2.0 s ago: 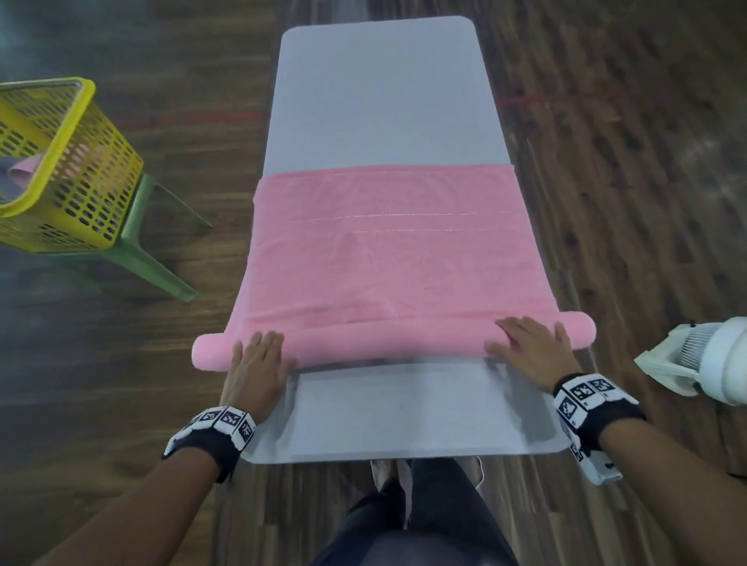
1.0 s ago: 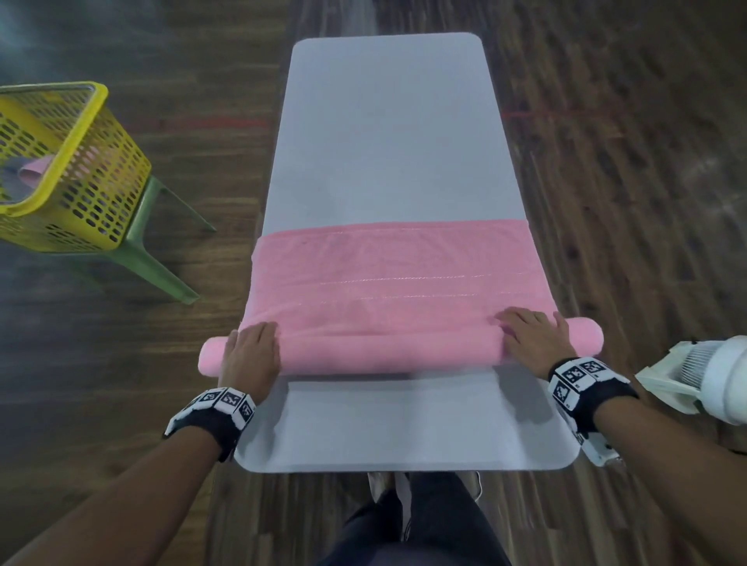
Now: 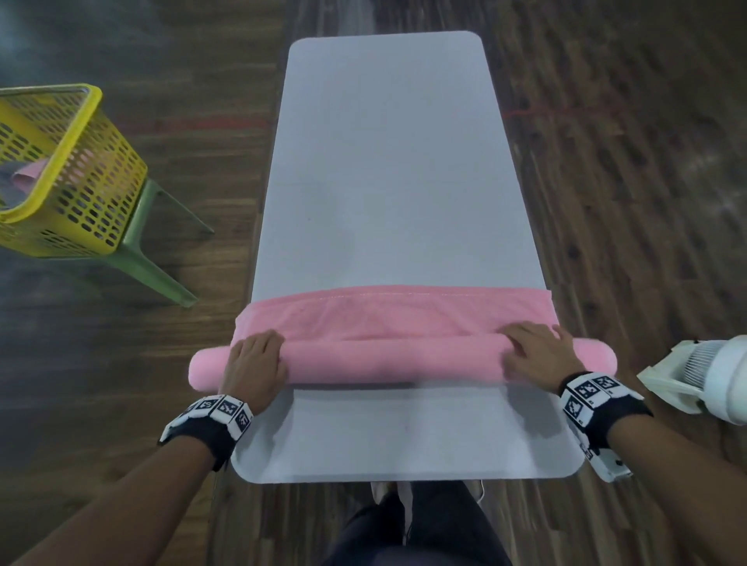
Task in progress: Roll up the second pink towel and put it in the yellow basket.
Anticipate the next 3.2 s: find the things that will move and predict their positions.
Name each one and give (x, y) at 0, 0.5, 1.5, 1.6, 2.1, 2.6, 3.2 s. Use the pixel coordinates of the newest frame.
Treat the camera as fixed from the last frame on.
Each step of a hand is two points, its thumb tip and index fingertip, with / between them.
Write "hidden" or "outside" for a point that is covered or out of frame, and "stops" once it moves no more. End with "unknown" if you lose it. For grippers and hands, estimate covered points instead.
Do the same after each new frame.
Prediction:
pink towel: (402, 348) (401, 329) (412, 373) (411, 373) (424, 360) hidden hidden
left hand: (284, 362)/(283, 348) (295, 341)/(292, 324) (391, 383)/(383, 392) (392, 386)/(385, 401) (372, 470)/(379, 466) unknown
right hand: (506, 354)/(497, 333) (508, 329)/(499, 310) (424, 370)/(441, 356) (425, 372)/(437, 361) (400, 368)/(439, 314) unknown

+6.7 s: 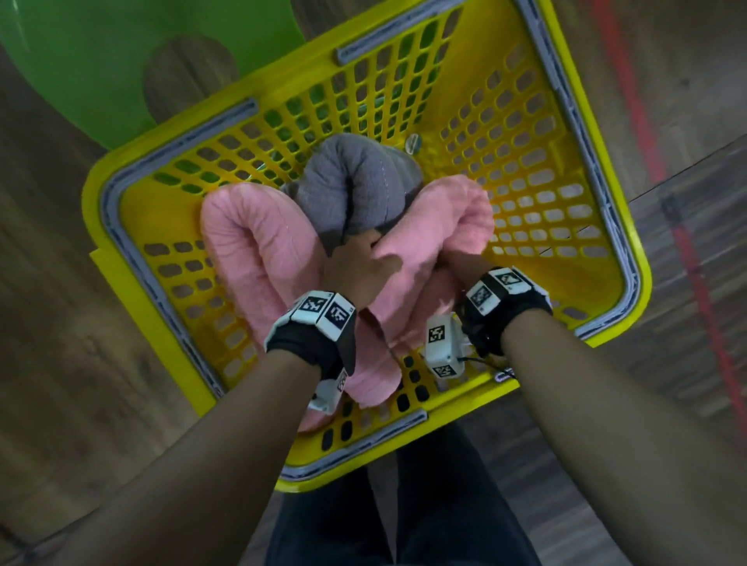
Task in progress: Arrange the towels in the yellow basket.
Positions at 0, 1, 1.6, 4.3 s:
pink towel: (426, 257) (461, 187) (408, 181) hidden
dark gray towel: (356, 198) (356, 198) (356, 198) (331, 246)
left hand: (401, 256)/(387, 238) (493, 197)/(469, 173) (417, 218)/(408, 215) (319, 247)/(303, 246)
right hand: (432, 250)/(431, 250) (438, 202)/(499, 129) (414, 200)/(454, 168) (319, 244)/(343, 228)

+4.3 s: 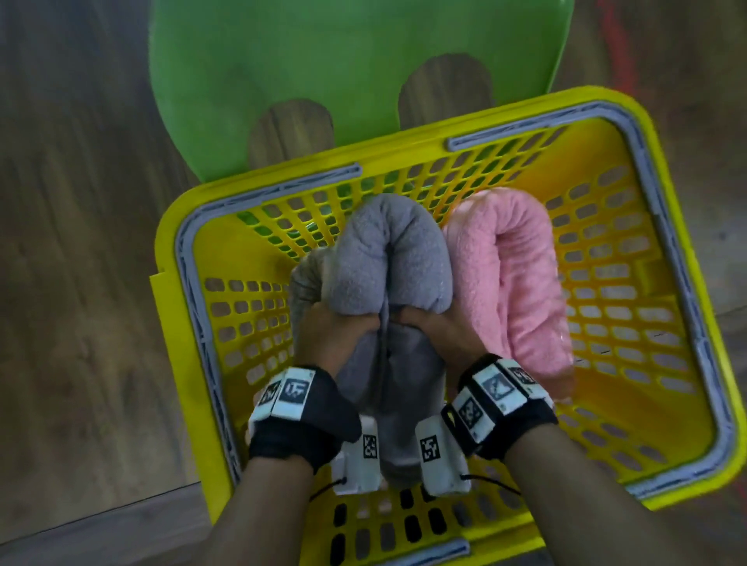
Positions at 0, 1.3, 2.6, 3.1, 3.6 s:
dark gray towel: (388, 315) (557, 288) (536, 285) stops
light gray towel: (308, 286) (308, 286) (351, 315) (358, 319) (365, 323)
left hand: (382, 316)/(358, 308) (516, 325)/(474, 279) (339, 305)/(335, 309) unknown
right hand: (384, 313)/(404, 300) (560, 262)/(603, 234) (335, 329)/(373, 291) unknown

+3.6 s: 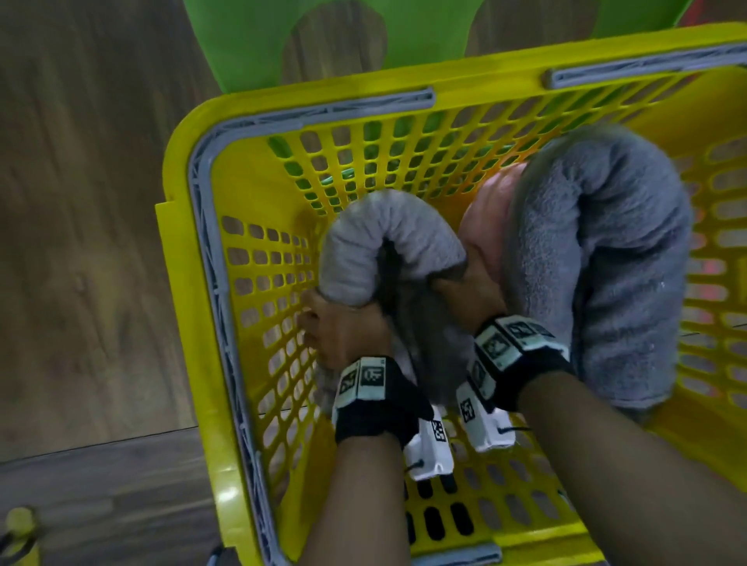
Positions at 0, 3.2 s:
dark gray towel: (601, 268) (577, 262)
light gray towel: (391, 292) (388, 308)
left hand: (351, 287)/(307, 293) (564, 291)/(499, 252)
right hand: (429, 278)/(456, 240) (594, 283)/(670, 256)

